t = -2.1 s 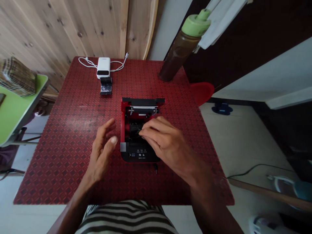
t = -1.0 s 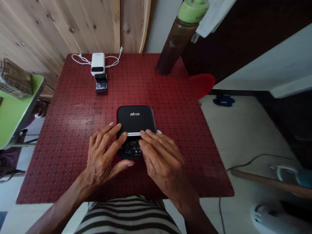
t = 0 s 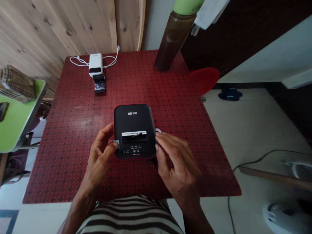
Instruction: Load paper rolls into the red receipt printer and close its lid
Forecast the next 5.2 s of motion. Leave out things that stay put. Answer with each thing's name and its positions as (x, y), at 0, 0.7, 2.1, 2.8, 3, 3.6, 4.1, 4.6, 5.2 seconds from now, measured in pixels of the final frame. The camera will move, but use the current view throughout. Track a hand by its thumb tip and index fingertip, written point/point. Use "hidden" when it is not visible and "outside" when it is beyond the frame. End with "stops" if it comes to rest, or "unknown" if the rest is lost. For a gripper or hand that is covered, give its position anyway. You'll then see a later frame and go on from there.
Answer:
black paper roll with white end: hidden hidden (159, 107) (153, 111) stops
black paper roll with white end: (158, 131) (158, 131) (158, 131) (158, 131) (158, 131) (160, 132) (154, 114) (123, 122) (126, 126)
left hand: (118, 139)/(116, 123) (115, 143)/(115, 127) (116, 143)/(115, 127) (111, 147)/(114, 126) (111, 149)/(114, 126) (113, 144)/(114, 123) (117, 143)/(114, 124) stops
right hand: (158, 144)/(151, 138) (132, 123)/(124, 123) (153, 110)/(156, 106) (158, 120)/(156, 108) (169, 131)/(164, 128) (157, 136)/(154, 129) (158, 132)/(158, 120) (139, 127)/(126, 126) (135, 125)/(130, 128)

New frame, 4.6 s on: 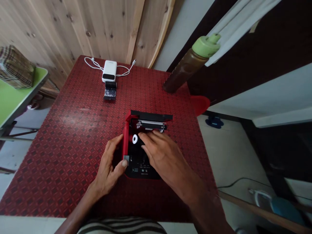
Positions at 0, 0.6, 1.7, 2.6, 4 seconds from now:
red and black receipt printer: (144, 147) (144, 147) (149, 152) (144, 148) (145, 154)
left hand: (124, 159)/(123, 136) (125, 160)/(123, 135) (131, 129)/(129, 129) (130, 148)/(126, 130) (125, 162)/(123, 143)
right hand: (146, 143)/(134, 140) (141, 140)/(134, 141) (150, 160)/(144, 166) (150, 164)/(146, 165) (157, 180)/(162, 164)

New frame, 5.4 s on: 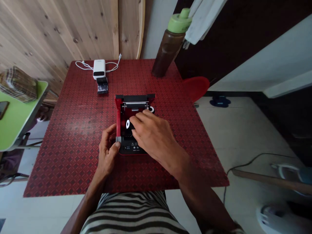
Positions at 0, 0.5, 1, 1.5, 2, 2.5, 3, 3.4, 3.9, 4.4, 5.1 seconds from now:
black paper roll with white end: (152, 110) (152, 110) (152, 110) (155, 110) (151, 124) (129, 127) (130, 126) (131, 129) hidden hidden hidden
black paper roll with white end: (130, 124) (159, 140) stops
left hand: (120, 140)/(118, 126) (118, 140)/(117, 125) (118, 140)/(118, 124) (120, 139)/(118, 125) (120, 140)/(118, 125) (120, 140)/(118, 125) (120, 140)/(118, 125) (114, 134)/(113, 121) (124, 121)/(118, 123) (122, 132)/(119, 122) (119, 139)/(118, 126)
right hand: (137, 124)/(131, 126) (160, 145)/(154, 137) (176, 136)/(168, 134) (148, 114)/(149, 110) (154, 131)/(148, 124) (139, 126)/(132, 129) (140, 125)/(126, 126) (138, 133)/(134, 141) (142, 141)/(132, 141) (141, 141)/(135, 141) (157, 149)/(156, 139)

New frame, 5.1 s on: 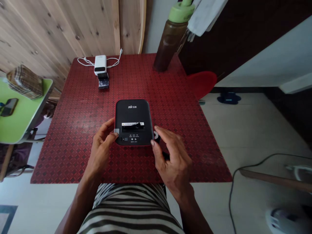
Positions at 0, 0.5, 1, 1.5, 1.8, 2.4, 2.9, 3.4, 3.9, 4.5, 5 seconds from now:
black paper roll with white end: hidden hidden (130, 121) (129, 119) (128, 117) (157, 110) stops
black paper roll with white end: (156, 136) (156, 136) (156, 136) (156, 136) (156, 136) (156, 136) (156, 136) (162, 133) (127, 122) stops
left hand: (117, 131)/(117, 119) (118, 131)/(117, 119) (117, 132)/(118, 121) (116, 133)/(117, 121) (116, 132)/(116, 121) (116, 133)/(117, 122) (116, 133)/(116, 122) (116, 133)/(117, 122) (117, 133)/(117, 121) (117, 133)/(117, 121) (107, 113)/(110, 107)
right hand: (154, 140)/(152, 129) (152, 137)/(154, 123) (140, 120)/(131, 122) (131, 116)/(127, 121) (133, 119)/(131, 122) (152, 111)/(155, 108) (158, 121)/(160, 110) (158, 137)/(154, 132) (137, 120)/(131, 123) (135, 119)/(128, 122) (133, 125)/(131, 132)

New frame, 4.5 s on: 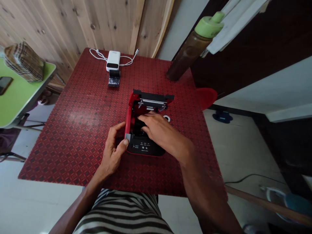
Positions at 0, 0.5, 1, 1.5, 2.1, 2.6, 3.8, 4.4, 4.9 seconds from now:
black paper roll with white end: (139, 125) (141, 128) hidden hidden hidden hidden (140, 126) (139, 122) (178, 146)
left hand: (127, 138)/(127, 124) (123, 116)/(123, 108) (136, 119)/(130, 116) (133, 127)/(130, 114) (130, 136)/(128, 120) (129, 134)/(128, 120) (134, 149)/(128, 119) (139, 149)/(128, 119) (137, 148)/(127, 119)
right hand: (145, 125)/(136, 126) (145, 132)/(143, 139) (153, 143)/(144, 146) (150, 142)/(149, 146) (162, 154)/(169, 143) (151, 154)/(156, 139) (150, 126)/(142, 124) (141, 124)/(136, 124) (175, 150)/(173, 141)

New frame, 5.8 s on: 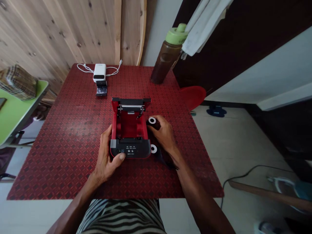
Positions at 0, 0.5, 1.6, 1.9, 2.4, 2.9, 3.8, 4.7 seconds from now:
black paper roll with white end: (153, 122) (138, 134) (129, 134) stops
left hand: (124, 152)/(113, 125) (126, 153)/(114, 126) (126, 153)/(113, 124) (115, 145)/(109, 121) (118, 106)/(118, 114) (120, 133)/(116, 118) (116, 142)/(115, 126) (116, 142)/(115, 127)
right hand: (146, 124)/(147, 120) (143, 136)/(137, 133) (133, 129)/(120, 132) (130, 135)/(125, 142) (136, 144)/(126, 144) (136, 146)/(128, 144) (148, 125)/(145, 125) (146, 133)/(142, 128)

